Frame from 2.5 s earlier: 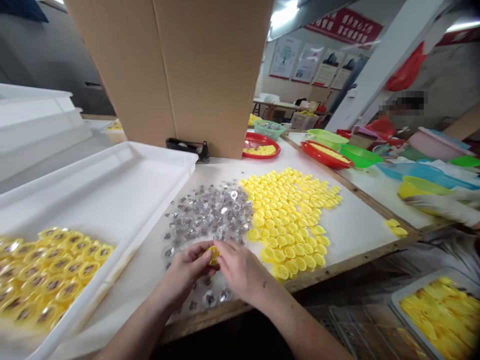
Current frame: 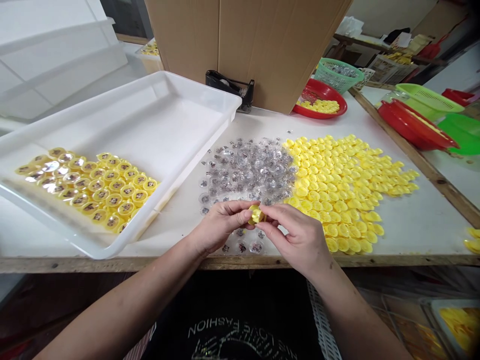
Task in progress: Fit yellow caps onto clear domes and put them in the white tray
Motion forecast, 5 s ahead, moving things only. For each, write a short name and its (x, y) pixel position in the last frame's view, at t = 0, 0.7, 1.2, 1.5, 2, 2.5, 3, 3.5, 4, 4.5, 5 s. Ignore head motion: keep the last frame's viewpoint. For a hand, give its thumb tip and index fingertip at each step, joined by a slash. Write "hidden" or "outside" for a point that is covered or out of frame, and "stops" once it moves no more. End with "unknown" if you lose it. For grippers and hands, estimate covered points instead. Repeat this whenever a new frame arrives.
yellow plastic cap: (256, 214) (251, 213) (260, 216) (259, 218) (105, 131) hidden hidden hidden hidden hidden hidden
clear printed dome: (260, 215) (264, 215) (260, 219) (258, 221) (105, 131) hidden hidden hidden hidden hidden hidden
yellow plastic cap: hidden hidden hidden hidden hidden hidden (296, 203) (276, 216) (257, 209) (260, 212) (263, 212)
left hand: (256, 213)/(260, 205) (259, 215)/(255, 209) (263, 225)/(265, 211) (263, 224)/(267, 218) (115, 132)/(110, 127) (96, 153)/(112, 152) (106, 142)/(114, 136) (266, 208)/(269, 202) (255, 200)/(260, 199) (259, 205)/(262, 206) (260, 205)/(264, 202)
right hand: (264, 222)/(257, 211) (258, 221)/(260, 207) (262, 225)/(263, 216) (265, 225)/(262, 221) (265, 219)/(267, 205) (265, 215)/(267, 203) (300, 207)/(296, 198) (280, 221)/(282, 218) (275, 198)/(274, 194) (268, 217)/(269, 203) (278, 215)/(270, 206)

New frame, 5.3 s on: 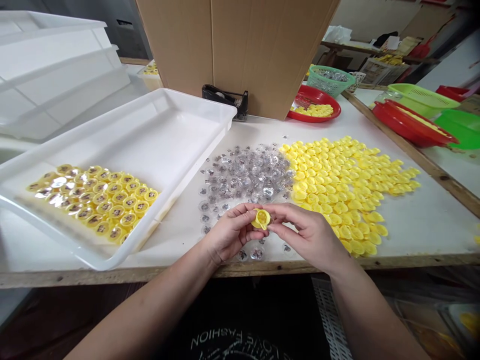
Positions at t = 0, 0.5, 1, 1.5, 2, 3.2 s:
yellow plastic cap: (261, 219) (264, 224) (265, 223) (265, 225) (268, 227) (266, 235)
clear printed dome: (269, 217) (274, 219) (268, 221) (269, 223) (276, 223) (269, 235)
left hand: (259, 212)/(263, 211) (262, 217)/(266, 214) (262, 218)/(266, 215) (264, 219)/(267, 217) (264, 223)/(272, 220) (268, 221)/(267, 229)
right hand: (273, 224)/(260, 208) (274, 226)/(268, 213) (270, 228)/(264, 215) (270, 230)/(264, 221) (281, 229)/(271, 220) (277, 234)/(263, 230)

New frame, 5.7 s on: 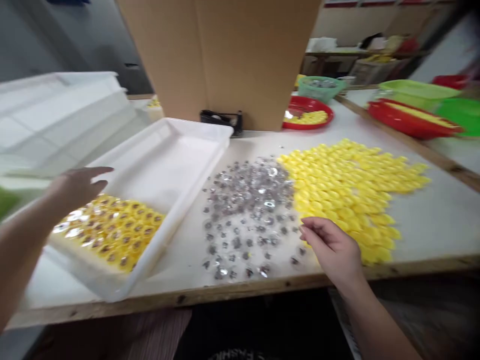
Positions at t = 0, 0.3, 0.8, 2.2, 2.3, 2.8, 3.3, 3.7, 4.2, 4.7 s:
right hand: (304, 229)/(303, 223) (313, 232)/(308, 228) (305, 223)/(308, 231) (290, 238)/(289, 230) (286, 240)/(287, 236) (292, 247)/(284, 247) (293, 249)/(291, 239) (287, 250)/(283, 239) (289, 252)/(289, 237) (292, 252)/(284, 238)

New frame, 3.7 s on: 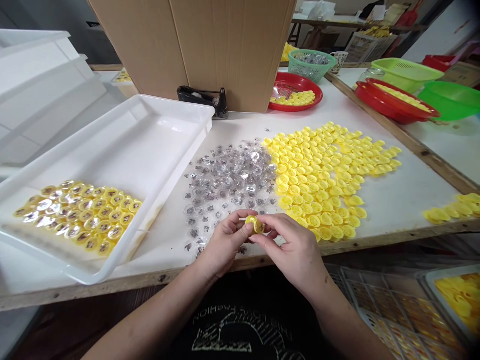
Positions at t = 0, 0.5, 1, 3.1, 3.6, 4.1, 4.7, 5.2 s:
yellow plastic cap: (253, 224) (255, 224) (254, 222) (74, 178) hidden hidden hidden hidden
clear printed dome: (258, 227) (259, 226) (259, 226) (74, 178) hidden hidden hidden hidden
left hand: (258, 223)/(258, 215) (258, 224)/(257, 215) (258, 226)/(257, 214) (77, 170)/(66, 169) (58, 179)/(75, 174) (90, 157)/(93, 148) (282, 208)/(291, 199) (291, 215)/(296, 211)

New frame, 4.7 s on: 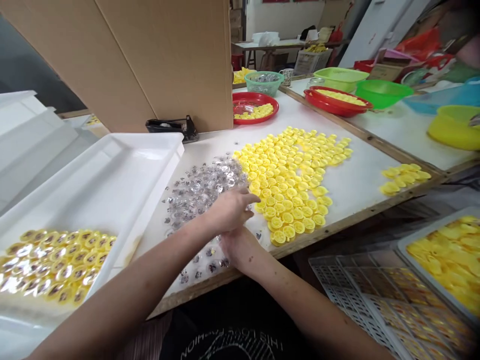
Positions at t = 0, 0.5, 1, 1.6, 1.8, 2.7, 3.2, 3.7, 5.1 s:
yellow plastic cap: hidden hidden (206, 203) (205, 237) (209, 235) (217, 237) (214, 236) (216, 246) (217, 242)
clear printed dome: hidden hidden (224, 232) (206, 237) (208, 236) (219, 235) (219, 239) (220, 244) (222, 242)
left hand: (252, 213)/(259, 203) (265, 217)/(269, 213) (212, 210)/(210, 198) (211, 245)/(214, 233) (213, 244)/(219, 230) (216, 238)/(222, 227) (214, 235)/(219, 227) (215, 238)/(220, 238) (218, 240)/(219, 234)

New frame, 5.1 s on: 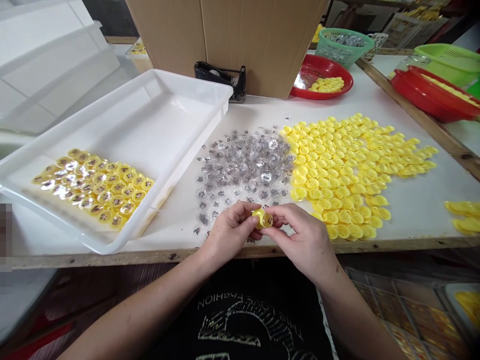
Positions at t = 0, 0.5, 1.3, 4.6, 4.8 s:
left hand: (264, 216)/(262, 211) (259, 221)/(263, 212) (260, 227)/(258, 213) (193, 218)/(190, 208) (194, 218)/(189, 208)

